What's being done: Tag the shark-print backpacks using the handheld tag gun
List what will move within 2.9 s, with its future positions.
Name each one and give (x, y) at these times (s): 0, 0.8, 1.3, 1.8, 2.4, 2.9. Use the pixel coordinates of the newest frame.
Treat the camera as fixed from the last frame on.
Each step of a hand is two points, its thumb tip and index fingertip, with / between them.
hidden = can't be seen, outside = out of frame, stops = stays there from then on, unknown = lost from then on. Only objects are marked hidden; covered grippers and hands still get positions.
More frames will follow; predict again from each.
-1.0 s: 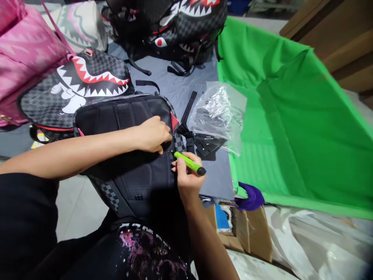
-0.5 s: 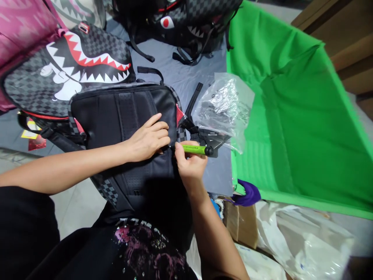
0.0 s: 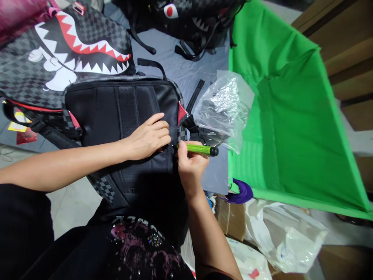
lime green pen-shaped tool with black cap: (198, 149) (194, 136) (194, 138) (194, 138) (205, 163) (181, 222)
black checkered backpack with padded back panel: (128, 146) (127, 138) (129, 140) (136, 156) (134, 172) (148, 235)
left hand: (167, 141)/(163, 143) (166, 138)/(163, 145) (166, 138)/(163, 143) (167, 141)/(164, 141) (159, 146)/(160, 131) (157, 207)/(144, 186)
right hand: (180, 141)/(179, 146) (176, 134)/(179, 149) (177, 134)/(178, 147) (177, 135)/(176, 145) (190, 153)/(189, 145) (167, 201)/(163, 192)

